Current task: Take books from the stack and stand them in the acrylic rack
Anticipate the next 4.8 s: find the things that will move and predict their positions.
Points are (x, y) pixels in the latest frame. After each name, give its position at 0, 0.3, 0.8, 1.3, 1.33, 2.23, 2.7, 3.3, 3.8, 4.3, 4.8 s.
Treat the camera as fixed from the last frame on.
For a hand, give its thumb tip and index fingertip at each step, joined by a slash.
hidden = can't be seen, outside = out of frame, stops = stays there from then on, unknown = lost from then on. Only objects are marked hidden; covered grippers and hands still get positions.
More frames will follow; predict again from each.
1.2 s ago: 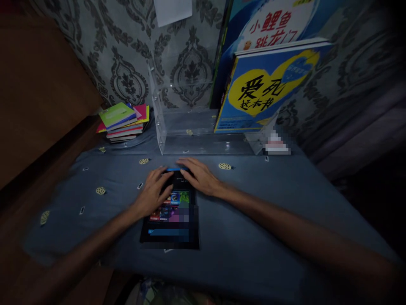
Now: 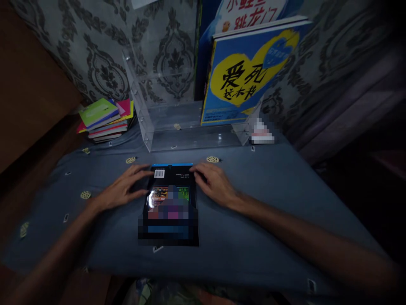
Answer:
blue Earth book with black back cover: (171, 202) (171, 202) (200, 197) (219, 188) (219, 188) (221, 189) (220, 188) (218, 188) (217, 185) (218, 188) (220, 185)
left hand: (147, 188)/(153, 174) (147, 201)/(156, 178) (175, 199)/(180, 173) (195, 190)/(199, 165) (195, 190)/(199, 166) (213, 183)/(215, 160) (235, 180)/(236, 158) (234, 177)/(235, 156) (237, 187)/(239, 171) (243, 198)/(243, 182) (254, 230)/(257, 211)
right hand: (195, 172)/(188, 173) (199, 183)/(191, 183) (220, 177)/(210, 173) (238, 172)/(229, 167) (238, 172)/(229, 166) (238, 172)/(228, 165) (239, 169)/(229, 164) (240, 162)/(231, 158) (242, 161)/(230, 155) (239, 163)/(227, 156) (233, 169)/(226, 157)

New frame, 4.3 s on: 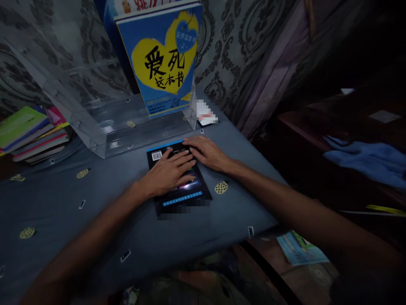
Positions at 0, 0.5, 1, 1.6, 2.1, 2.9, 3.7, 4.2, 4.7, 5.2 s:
blue Earth book with black back cover: (177, 176) (176, 173) (176, 174) (175, 174) (172, 179) (175, 176) (176, 176) (184, 203) (188, 217) (168, 221)
left hand: (195, 179)/(196, 164) (205, 204)/(209, 186) (195, 191)/(200, 179) (153, 144)/(164, 142) (156, 149)/(165, 146) (161, 155)/(169, 154) (195, 181)/(198, 166) (203, 207)/(205, 187) (206, 216)/(213, 203) (151, 188)/(196, 196)
right hand: (190, 148)/(179, 144) (186, 155)/(179, 146) (186, 158)/(179, 147) (153, 185)/(143, 177) (157, 222)/(142, 205) (185, 237)/(164, 210) (203, 213)/(187, 192) (215, 243)/(197, 226) (221, 249)/(206, 245) (208, 224)/(190, 216)

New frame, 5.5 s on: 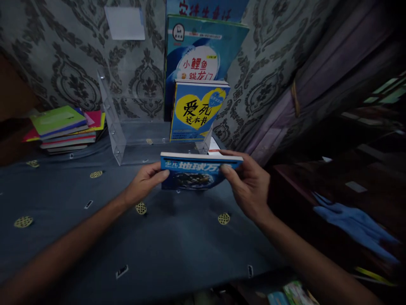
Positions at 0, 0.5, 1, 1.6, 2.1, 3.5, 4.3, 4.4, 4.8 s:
blue Earth book with black back cover: (197, 172) (185, 176) (180, 193) stops
left hand: (167, 171)/(180, 169) (168, 168)/(171, 164) (165, 181)/(158, 165) (163, 180)/(162, 172) (167, 177)/(168, 167) (193, 187)/(199, 178) (204, 226)/(216, 217) (205, 227)/(216, 218) (178, 178)/(182, 168)
right hand: (219, 166)/(215, 158) (199, 171)/(195, 171) (196, 183)/(195, 173) (195, 181)/(191, 175) (193, 175)/(188, 170) (199, 169)/(189, 161) (197, 168)/(188, 162) stops

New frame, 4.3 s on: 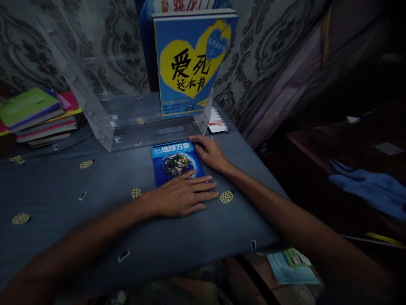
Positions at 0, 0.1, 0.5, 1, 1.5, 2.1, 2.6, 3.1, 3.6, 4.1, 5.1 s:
blue Earth book with black back cover: (178, 172) (178, 172) (181, 173) (182, 174) (180, 174) (178, 173) (178, 173) (181, 173) (182, 174) (182, 174) (187, 152)
left hand: (206, 207)/(219, 196) (207, 208)/(219, 197) (174, 159)/(179, 147) (174, 183)/(185, 169) (155, 159)/(164, 143) (162, 167)/(169, 155) (163, 167)/(169, 158) (162, 167)/(169, 158) (158, 159)/(158, 151) (161, 154)/(163, 150) (158, 158)/(159, 140)
right hand: (196, 146)/(186, 140) (196, 146)/(186, 140) (193, 148)/(185, 141) (192, 149)/(183, 143) (175, 162)/(167, 154) (156, 236)/(138, 211) (185, 216)/(177, 185) (181, 168)/(178, 149) (184, 158)/(180, 146) (186, 158)/(183, 144) (213, 145)/(208, 134)

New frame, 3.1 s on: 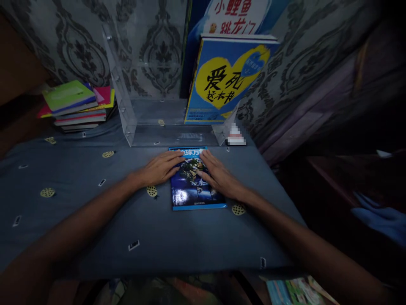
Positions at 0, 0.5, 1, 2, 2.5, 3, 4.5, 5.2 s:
blue Earth book with black back cover: (195, 178) (197, 178) (197, 178) (217, 155) (220, 160) (246, 133) (236, 89) (220, 106)
left hand: (178, 169)/(185, 161) (175, 161)/(176, 152) (179, 156)/(181, 153) (183, 158)/(184, 142) (192, 170)/(187, 148) (213, 143)/(199, 116) (202, 108)/(199, 92) (190, 111)/(187, 108)
right hand: (196, 173)/(194, 154) (200, 164)/(197, 151) (202, 164)/(200, 150) (237, 155)/(233, 144) (227, 167)/(230, 151) (233, 152)/(242, 121) (240, 103)/(248, 87) (242, 95)/(251, 82)

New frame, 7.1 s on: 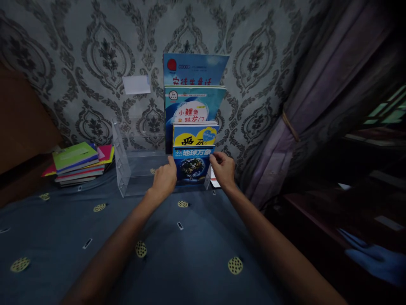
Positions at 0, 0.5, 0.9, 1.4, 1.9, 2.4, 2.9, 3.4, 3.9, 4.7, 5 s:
blue Earth book with black back cover: (192, 164) (192, 163) (192, 165) (196, 171) stops
thin lime green book: (74, 155) (74, 155) (74, 155) (74, 155) (74, 155) (74, 155) (74, 154) (75, 156) (73, 164) (94, 223) (96, 224)
left hand: (169, 169)/(170, 159) (170, 170)/(171, 160) (174, 168)/(170, 161) (179, 173)/(172, 164) (167, 176)/(162, 170) (100, 154)/(93, 156) (101, 159)/(85, 156) (86, 169)/(81, 163) (71, 175)/(78, 168) (95, 226)/(101, 211) (94, 203)/(93, 194)
right hand: (210, 155)/(207, 155) (211, 155)/(207, 155) (212, 155)/(208, 153) (229, 146)/(224, 141) (223, 151)/(213, 145) (153, 231)/(152, 234) (153, 230)/(147, 234) stops

